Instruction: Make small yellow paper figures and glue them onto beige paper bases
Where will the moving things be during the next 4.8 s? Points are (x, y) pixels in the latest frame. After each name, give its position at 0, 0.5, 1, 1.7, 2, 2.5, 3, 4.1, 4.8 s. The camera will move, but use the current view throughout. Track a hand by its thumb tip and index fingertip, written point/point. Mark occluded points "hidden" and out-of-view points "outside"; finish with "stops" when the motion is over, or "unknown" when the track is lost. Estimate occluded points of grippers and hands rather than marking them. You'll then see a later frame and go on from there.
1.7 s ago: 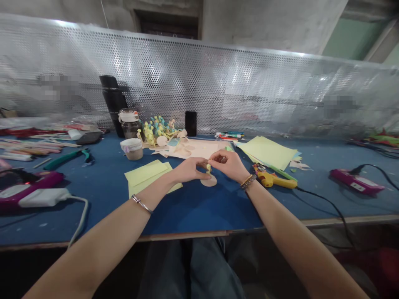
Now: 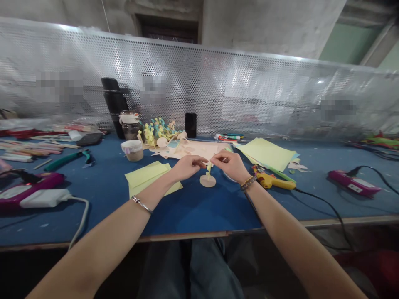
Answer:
left hand: (197, 169)/(208, 162) (197, 168)/(208, 163) (197, 167)/(208, 159) (196, 167)/(208, 160) (196, 166)/(207, 160) (203, 156)/(209, 152) (215, 160)/(214, 161) stops
right hand: (212, 160)/(211, 163) (211, 160)/(211, 163) (211, 160)/(210, 163) (212, 160)/(211, 162) (213, 160)/(211, 163) (219, 157)/(216, 159) (218, 158)/(216, 161) stops

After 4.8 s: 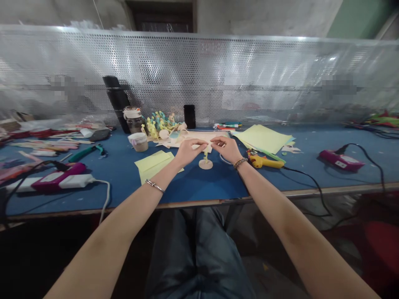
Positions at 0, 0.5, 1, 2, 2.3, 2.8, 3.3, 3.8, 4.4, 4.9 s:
yellow hot glue gun: (262, 161) (262, 161) (262, 161) (262, 161) (262, 161) (262, 161) (260, 160) (247, 123) (226, 136) (225, 135)
small yellow paper figure head: hidden hidden hidden hidden hidden (197, 127) (188, 134) (191, 135) (197, 136) (198, 136)
left hand: (207, 145)/(209, 146) (204, 145)/(204, 146) (204, 145)/(204, 147) (190, 138)/(194, 141) (191, 140)/(193, 139) (198, 129)/(198, 128) (188, 134)/(187, 133) (190, 134)/(191, 135) (195, 137)/(196, 136) (198, 139)/(198, 135)

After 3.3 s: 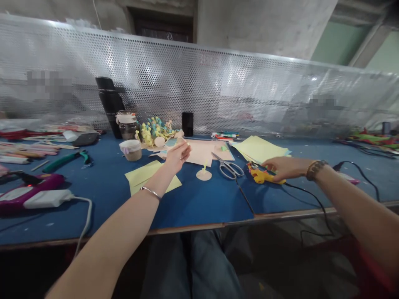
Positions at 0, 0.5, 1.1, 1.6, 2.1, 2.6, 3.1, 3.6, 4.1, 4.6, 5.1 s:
yellow hot glue gun: (262, 175) (252, 138) (229, 150) (228, 149) (225, 151) stops
small yellow paper figure head: (188, 145) (191, 146) (197, 148) (199, 147) stops
left hand: (188, 145)/(187, 144) (190, 145)/(191, 146) (195, 149)/(196, 147) (198, 151)/(198, 146) stops
right hand: (271, 178)/(260, 170) (245, 149)/(245, 148) (222, 150)/(220, 158) (222, 151)/(221, 158) (219, 154)/(219, 162) (219, 155)/(219, 162) (220, 154)/(220, 161) (220, 154)/(221, 162) stops

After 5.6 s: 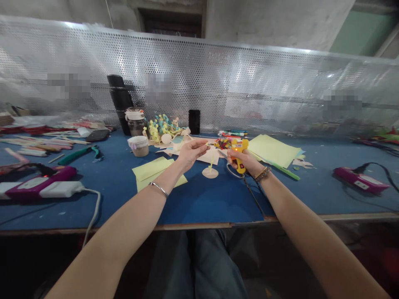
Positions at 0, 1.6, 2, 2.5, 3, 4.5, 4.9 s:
yellow hot glue gun: (236, 147) (262, 141) (272, 178) (278, 181) stops
small yellow paper figure head: (208, 144) (206, 142) (207, 142) (210, 140) (215, 141) (224, 146) (226, 143)
left hand: (207, 147)/(207, 142) (205, 144)/(205, 141) (207, 142)/(205, 139) (209, 140)/(207, 140) (212, 142)/(213, 141) (213, 152)/(213, 156) (213, 153)/(215, 151)
right hand: (227, 150)/(232, 161) (255, 153)/(255, 145) (273, 180)/(266, 166) (213, 143)/(214, 136) (216, 143)/(217, 140) (224, 147)/(225, 144) (226, 145)/(227, 142)

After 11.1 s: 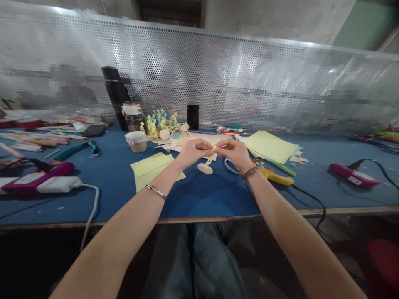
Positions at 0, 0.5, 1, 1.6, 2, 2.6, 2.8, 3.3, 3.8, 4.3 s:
left hand: (214, 153)/(212, 149) (214, 153)/(212, 149) (212, 150)/(210, 147) (215, 152)/(210, 147) (213, 150)/(210, 144) (211, 147)/(208, 142) (208, 147)/(210, 141) (210, 144)/(207, 142) (212, 146)/(208, 145) (212, 148)/(209, 143)
right hand: (216, 150)/(217, 147) (216, 151)/(217, 148) (221, 143)/(218, 143) (216, 150)/(213, 149) (217, 146)/(213, 144) (211, 163)/(209, 161) stops

